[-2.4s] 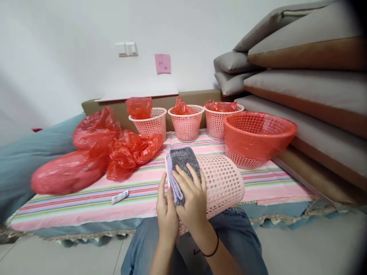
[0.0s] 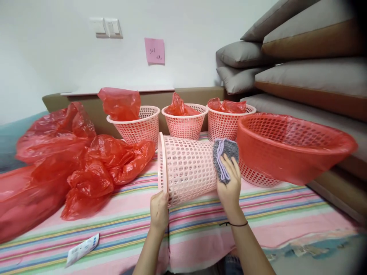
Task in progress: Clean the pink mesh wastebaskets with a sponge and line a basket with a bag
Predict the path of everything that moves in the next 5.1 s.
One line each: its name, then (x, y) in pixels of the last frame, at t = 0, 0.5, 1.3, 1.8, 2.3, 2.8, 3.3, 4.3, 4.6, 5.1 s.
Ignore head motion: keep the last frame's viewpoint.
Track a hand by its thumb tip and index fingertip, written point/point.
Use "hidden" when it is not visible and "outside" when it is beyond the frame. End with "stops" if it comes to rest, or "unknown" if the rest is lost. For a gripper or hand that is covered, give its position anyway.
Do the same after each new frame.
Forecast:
pink mesh wastebasket: (192, 169) (226, 249) (213, 262) outside outside outside outside outside outside (224, 257)
gray and purple sponge cloth: (226, 158) (226, 258) outside (243, 274) (285, 242) outside (285, 249) outside outside (290, 231)
left hand: (164, 190)/(167, 205) outside outside (161, 272)/(151, 212) outside/(136, 264) outside outside/(162, 268) unknown
right hand: (220, 174)/(218, 157) outside/(214, 269) outside outside (273, 272)/(276, 237) outside outside/(263, 245) outside outside (279, 263)/(272, 228)

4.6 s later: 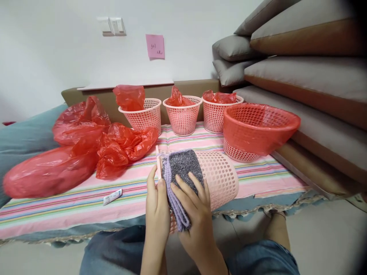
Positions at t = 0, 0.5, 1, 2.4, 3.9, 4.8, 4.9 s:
pink mesh wastebasket: (199, 186) (195, 178) (195, 180) (202, 184) (200, 191) (199, 185) (197, 185)
gray and purple sponge cloth: (182, 183) (234, 169) (212, 166) (189, 176) (239, 168) (242, 178) (241, 177)
left hand: (160, 178)/(158, 165) (162, 193)/(157, 179) (166, 206)/(159, 191) (166, 200)/(159, 182) (170, 212)/(160, 192) (171, 196)/(175, 186) (170, 193)/(174, 184)
right hand: (182, 208)/(171, 185) (226, 184)/(225, 168) (207, 185)/(205, 167) (181, 204)/(175, 178) (232, 180)/(234, 166) (231, 190)/(239, 174) (231, 191)/(238, 174)

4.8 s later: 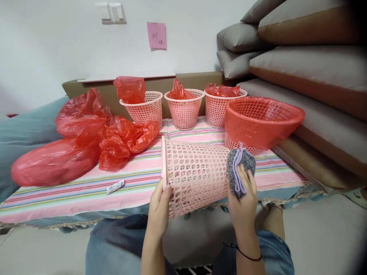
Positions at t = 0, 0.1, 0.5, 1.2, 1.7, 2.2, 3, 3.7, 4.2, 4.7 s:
gray and purple sponge cloth: (240, 170) (239, 168) (239, 167) (193, 173) (242, 169) (186, 177) (188, 180) (184, 181) (238, 168) (242, 166)
left hand: (170, 184)/(175, 176) (170, 182)/(173, 174) (171, 177)/(170, 172) (171, 184)/(174, 173) (167, 194)/(175, 187) (162, 194)/(172, 186) (162, 201)/(175, 188) (162, 199)/(173, 189) stops
right hand: (229, 181)/(238, 166) (229, 182)/(237, 166) (228, 182)/(236, 165) (188, 199)/(182, 174) (234, 182)/(238, 167) (180, 203)/(171, 181) (177, 204)/(177, 180) (174, 206)/(170, 183) (228, 180)/(233, 166) (233, 178)/(239, 165)

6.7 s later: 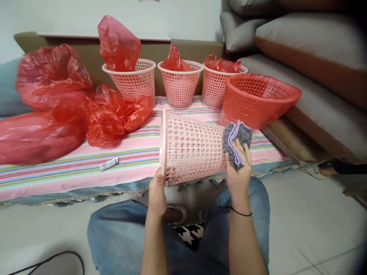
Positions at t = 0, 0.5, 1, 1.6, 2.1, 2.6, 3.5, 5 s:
pink mesh wastebasket: (195, 148) (201, 148) (195, 148) (193, 148) (192, 147) (197, 147) (197, 147) (196, 156)
gray and purple sponge cloth: (237, 142) (186, 149) (229, 144) (227, 144) (228, 145) (243, 147) (235, 132) (237, 145)
left hand: (159, 174)/(172, 167) (169, 170)/(179, 170) (167, 171)/(178, 165) (166, 170)/(178, 165) (166, 170)/(177, 165) (166, 170)/(178, 166) (167, 169)/(177, 166) (169, 165)/(172, 160)
right hand: (227, 153)/(231, 142) (178, 172)/(172, 152) (219, 159)/(220, 145) (218, 158)/(219, 145) (218, 161)/(219, 145) (238, 153)/(240, 141) (228, 143)/(229, 131) (224, 157)/(228, 143)

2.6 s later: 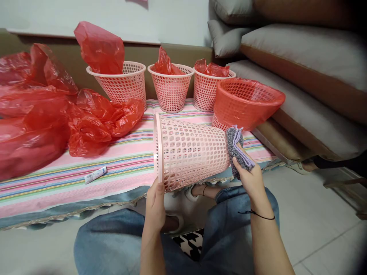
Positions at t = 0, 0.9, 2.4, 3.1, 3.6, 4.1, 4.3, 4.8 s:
pink mesh wastebasket: (192, 153) (192, 152) (192, 162) (199, 163) (193, 166) (191, 165) (195, 165) (200, 162)
gray and purple sponge cloth: (237, 150) (228, 136) (231, 149) (184, 161) (230, 150) (222, 142) (238, 147) (188, 152)
left hand: (160, 180)/(172, 174) (161, 179)/(172, 174) (163, 175)/(166, 168) (161, 176)/(167, 167) (161, 181)/(170, 171) (162, 183)/(170, 175) (161, 182)/(169, 175) (166, 185)/(171, 171)
right hand: (233, 157)/(234, 145) (222, 147)/(223, 134) (220, 162)/(223, 147) (182, 187)/(172, 164) (216, 164)/(219, 147) (217, 157)/(217, 142) (233, 153)/(236, 142) (180, 184)/(171, 155)

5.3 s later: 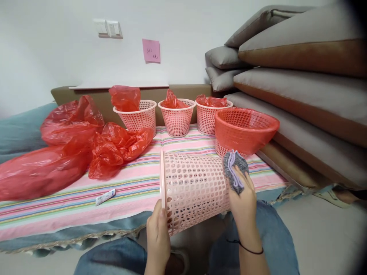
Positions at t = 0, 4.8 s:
pink mesh wastebasket: (195, 189) (187, 166)
gray and purple sponge cloth: (235, 170) (168, 154)
left hand: (163, 205)/(172, 200) (156, 162)/(158, 154)
right hand: (229, 181)/(231, 166) (223, 137)/(222, 128)

